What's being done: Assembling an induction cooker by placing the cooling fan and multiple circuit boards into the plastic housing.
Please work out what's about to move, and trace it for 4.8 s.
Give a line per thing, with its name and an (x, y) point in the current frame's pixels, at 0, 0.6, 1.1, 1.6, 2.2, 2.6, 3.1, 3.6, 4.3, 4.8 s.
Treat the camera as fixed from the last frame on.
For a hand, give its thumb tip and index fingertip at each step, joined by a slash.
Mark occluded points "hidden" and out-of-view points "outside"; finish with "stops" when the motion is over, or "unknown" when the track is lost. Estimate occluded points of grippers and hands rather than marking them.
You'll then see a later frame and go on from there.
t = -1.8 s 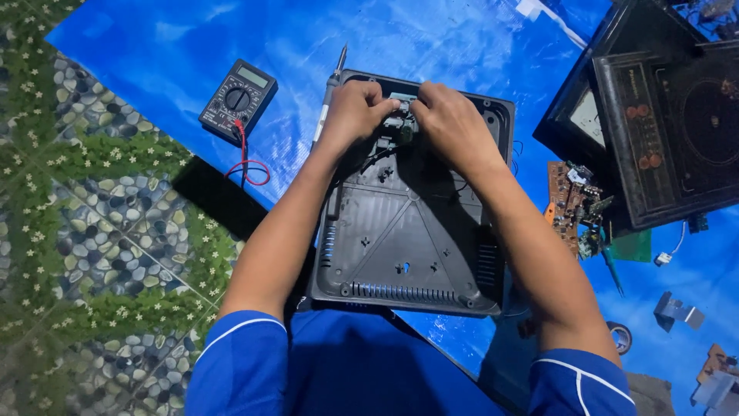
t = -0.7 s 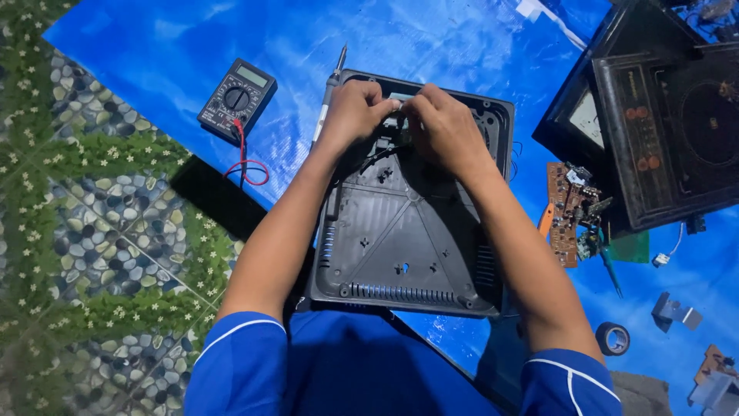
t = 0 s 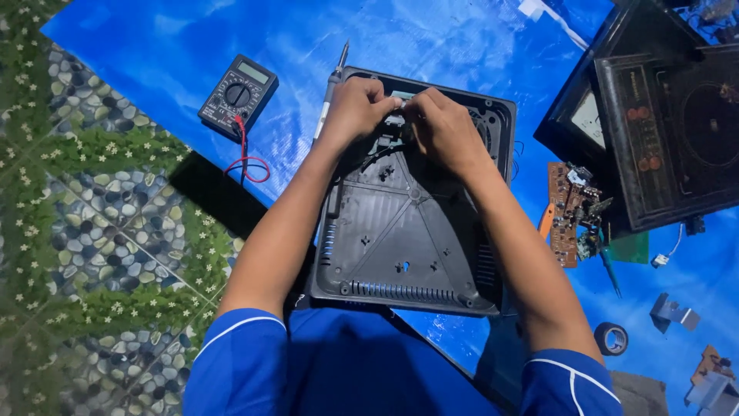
thin black fan wire: (411, 113) (427, 117) (457, 110) (456, 108) (455, 113) (457, 116) (457, 118) (457, 117) (454, 121) (455, 127)
left hand: (396, 103)/(379, 116) (391, 93)/(383, 111) (394, 136)/(393, 88) (384, 133)/(391, 94) (383, 139)/(386, 104) (350, 154)/(352, 131) (317, 177)/(318, 157) (320, 192)/(318, 174) (322, 193)/(322, 174) (332, 190)/(327, 172)
right hand: (414, 118)/(412, 110) (434, 137)/(429, 104) (495, 120)/(489, 107) (489, 111)/(483, 106) (489, 110)/(490, 102) (496, 119)/(495, 102) (496, 121)/(495, 109) (496, 122)/(494, 112) (484, 130)/(487, 108) (476, 176)/(509, 127)

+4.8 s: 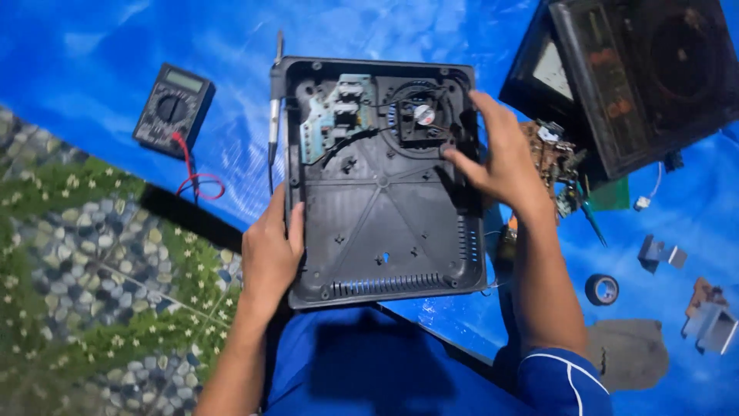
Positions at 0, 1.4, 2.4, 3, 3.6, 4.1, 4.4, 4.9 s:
yellow circuit board: hidden hidden hidden (579, 211) (600, 204) (598, 207) (617, 220) (617, 220)
square brown circuit board: hidden (563, 187) (563, 187) (563, 187) (563, 187) (563, 187) (549, 188) (564, 199)
left hand: (296, 205)/(288, 186) (284, 166)/(289, 161) (282, 172)/(285, 165) stops
right hand: (448, 154)/(472, 95) (551, 189)/(566, 176) (573, 158)/(604, 154) (533, 207)/(547, 180) (588, 214)/(603, 193) (554, 206)/(574, 181) (534, 200)/(541, 161) (531, 206)/(531, 163)

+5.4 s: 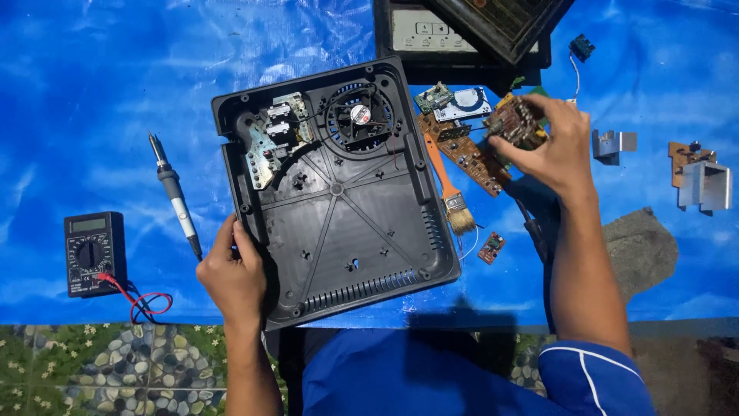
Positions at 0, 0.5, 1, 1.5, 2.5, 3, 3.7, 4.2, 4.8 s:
long brown circuit board: (465, 154) (465, 154) (465, 154) (465, 154) (465, 154) (454, 162) (462, 148) (242, 253) (241, 235)
yellow circuit board: (529, 124) (529, 124) (529, 124) (529, 124) (503, 121) stops
square brown circuit board: (514, 122) (489, 197) (515, 189) (521, 202) stops
right hand: (494, 139)/(523, 97) (492, 219)/(484, 172) (526, 214)/(518, 164) (531, 170)/(539, 136) (499, 148)/(509, 123) (455, 177)/(474, 156) (529, 156)/(522, 134) (350, 231)/(339, 211) (335, 222)/(324, 199)

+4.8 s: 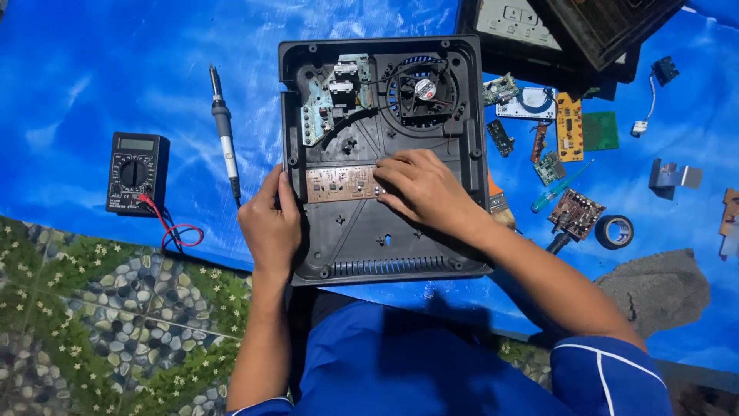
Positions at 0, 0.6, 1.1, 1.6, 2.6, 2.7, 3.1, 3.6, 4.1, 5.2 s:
right hand: (379, 194)/(374, 169) (426, 192)/(428, 150) (429, 191)/(433, 162) (427, 191)/(427, 163) (423, 193)/(423, 169) (423, 193)/(423, 169) (417, 193)/(420, 164) (417, 193)/(418, 167) (418, 191)/(417, 166) (550, 155)/(589, 136)

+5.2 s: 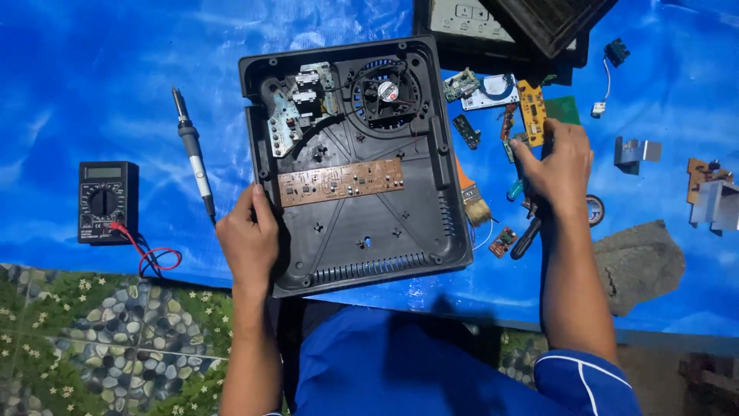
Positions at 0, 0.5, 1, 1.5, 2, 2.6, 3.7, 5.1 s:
yellow circuit board: (532, 112) (529, 116) (535, 115) (502, 137) (329, 215) (313, 219) (301, 215) (325, 224)
right hand: (516, 144)/(550, 123) (546, 138)/(560, 129) (541, 135)/(551, 121) (526, 144)/(525, 127) (345, 205)/(337, 198) (328, 202)/(326, 199) (318, 210)/(314, 202) (362, 233)/(344, 211)

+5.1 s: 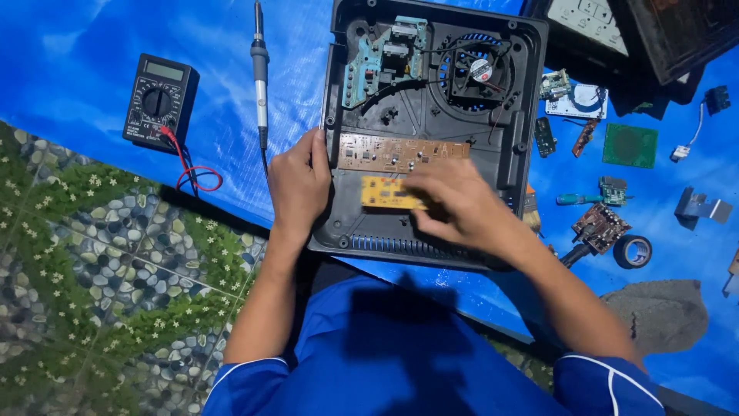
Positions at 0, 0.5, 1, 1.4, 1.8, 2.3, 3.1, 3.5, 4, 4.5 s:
long brown circuit board: (404, 155) (404, 155) (404, 155) (404, 159) (403, 149) (409, 151) (402, 149) (398, 156) (396, 173) (395, 174)
yellow circuit board: (395, 193) (471, 187) (438, 202) (432, 191) (429, 182) (440, 175) (438, 174) (437, 171) (434, 182) (433, 185)
right hand: (414, 212)/(403, 184) (478, 210)/(475, 171) (449, 224)/(448, 185) (444, 201)/(443, 177) (441, 194)/(440, 171) (454, 188)/(452, 170) (428, 186)/(439, 129) (435, 188)/(429, 146) (434, 202)/(422, 160) (434, 203)/(420, 161)

